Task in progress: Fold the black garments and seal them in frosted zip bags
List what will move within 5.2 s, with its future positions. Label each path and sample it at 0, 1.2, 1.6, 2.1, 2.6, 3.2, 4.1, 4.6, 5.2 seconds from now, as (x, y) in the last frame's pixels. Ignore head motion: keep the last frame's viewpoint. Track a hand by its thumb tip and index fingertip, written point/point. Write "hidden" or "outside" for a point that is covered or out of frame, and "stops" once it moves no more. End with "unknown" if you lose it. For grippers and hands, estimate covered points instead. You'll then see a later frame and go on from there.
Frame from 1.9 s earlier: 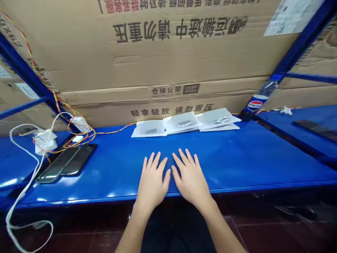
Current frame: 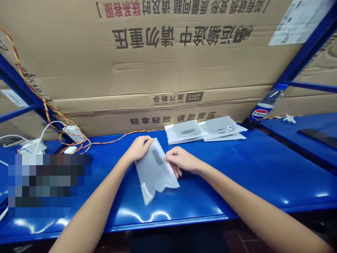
frosted zip bag: (156, 171) (143, 179) (143, 182) (119, 170) stops
black garment: hidden (188, 162) (190, 184) (215, 182) (199, 176) (204, 179) (196, 198) (188, 190) (190, 190)
left hand: (154, 140)/(150, 148) (144, 141)/(142, 150) (149, 157)/(153, 152) (199, 189)/(202, 178) (164, 185)/(165, 174) (176, 205)/(178, 206) (181, 157)/(171, 163) (176, 149)/(168, 154) (177, 151)/(170, 152)
right hand: (162, 161)/(170, 168) (194, 158)/(203, 152) (184, 199)/(182, 184) (245, 168)/(243, 167) (238, 167)/(238, 160) (264, 180)/(260, 173) (216, 151)/(216, 151) (206, 149)/(209, 147) (207, 146)/(210, 146)

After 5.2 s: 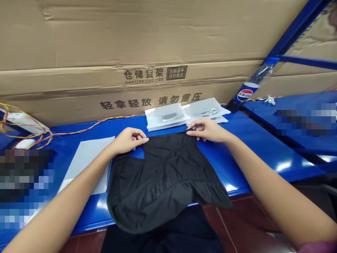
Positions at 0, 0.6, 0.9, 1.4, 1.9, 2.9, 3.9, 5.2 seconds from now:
frosted zip bag: (87, 163) (87, 163) (87, 163) (87, 163) (87, 163) (87, 163) (93, 166) (142, 187)
black garment: (164, 180) (163, 177) (165, 190) (164, 166) (173, 163) (182, 163) (160, 199) hidden
left hand: (152, 140)/(146, 142) (156, 225)/(152, 202) (121, 228)/(134, 223) (143, 171)/(154, 164) (149, 206)/(154, 190) (148, 208)/(154, 198) (100, 175)/(106, 172) (137, 232)/(142, 206)
right hand: (185, 133)/(189, 132) (213, 204)/(206, 180) (234, 196)/(223, 193) (199, 152)/(199, 145) (213, 146)/(214, 142) (201, 157)/(210, 157) (162, 216)/(147, 194) (157, 208)/(137, 198)

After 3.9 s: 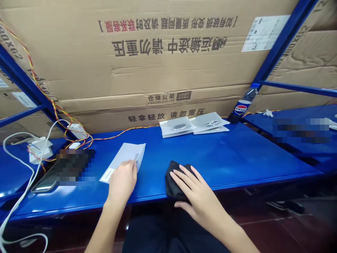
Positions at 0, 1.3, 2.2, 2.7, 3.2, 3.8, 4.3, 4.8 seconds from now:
frosted zip bag: (125, 160) (166, 169) (160, 177) (136, 138) (143, 135) stops
frosted zip bag: (176, 126) (176, 126) (176, 126) (176, 126) (176, 127) (162, 156) (158, 174) (159, 174)
left hand: (133, 164)/(135, 164) (165, 194)/(170, 172) (139, 198)/(144, 204) (129, 176)/(126, 168) (133, 177)/(134, 175) (145, 127)/(145, 130) (159, 141)/(157, 149) (163, 142)/(159, 149)
right hand: (179, 195)/(170, 174) (177, 185)/(162, 176) (190, 168)/(184, 167) (145, 140)/(136, 135) (171, 128)/(173, 137) (167, 139)/(169, 141) (155, 142)/(162, 149) (160, 143)/(164, 148)

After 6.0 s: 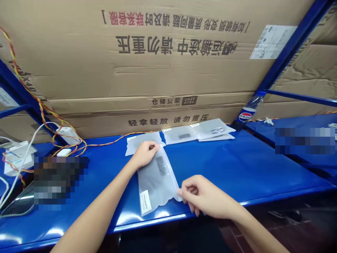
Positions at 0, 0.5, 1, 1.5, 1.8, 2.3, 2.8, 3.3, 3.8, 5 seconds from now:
frosted zip bag: (157, 180) (160, 187) (147, 178) (118, 189) stops
black garment: hidden hidden (187, 168) (195, 176) (205, 169) (198, 169) (193, 168) (202, 181) (195, 181) (204, 182)
left hand: (160, 145)/(153, 153) (167, 149)/(163, 158) (150, 143)/(146, 150) (181, 172)/(181, 170) (202, 180)/(200, 166) (180, 181)/(178, 162) (168, 164)/(167, 158) (182, 176)/(182, 172) (181, 147)/(174, 155) (193, 191)/(187, 190)
right hand: (177, 190)/(186, 201) (157, 175)/(170, 176) (193, 163)/(199, 155) (196, 174)/(192, 172) (231, 158)/(230, 158) (226, 163)/(224, 152) (231, 156)/(229, 157) (239, 175)/(233, 171) (223, 149)/(218, 147) (240, 183)/(231, 179)

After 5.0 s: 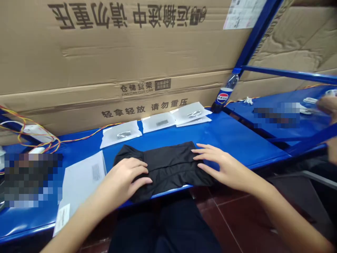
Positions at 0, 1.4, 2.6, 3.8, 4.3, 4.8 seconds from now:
frosted zip bag: (83, 186) (83, 186) (83, 186) (132, 171) (133, 167) (129, 170)
black garment: (166, 169) hidden (146, 161) (174, 176) (140, 184) (144, 182)
left hand: (151, 179)/(149, 178) (142, 189)/(146, 183) (137, 189)/(143, 188) (124, 190)/(142, 178) (127, 190)/(144, 162) (122, 193)/(143, 161)

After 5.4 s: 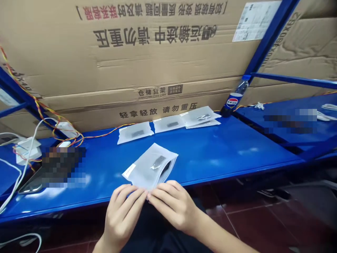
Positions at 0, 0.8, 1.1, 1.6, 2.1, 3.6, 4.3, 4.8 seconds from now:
frosted zip bag: (151, 167) (142, 166) (132, 122) stops
frosted zip bag: (169, 124) (169, 124) (169, 124) (164, 123) (168, 121) (153, 160) (141, 147) (141, 151)
left hand: (138, 201)/(147, 198) (133, 182)/(135, 182) (134, 171)/(133, 167) (134, 173)/(135, 169) (147, 138)/(145, 137) (154, 136)/(150, 145) (142, 124)/(136, 135) (142, 126)/(136, 135)
right hand: (156, 203)/(148, 200) (159, 166)/(147, 158) (140, 126)/(130, 121) (165, 117)/(163, 127) (176, 116)/(172, 124) (148, 133)/(154, 142) (151, 148)/(160, 150) (148, 140)/(155, 146)

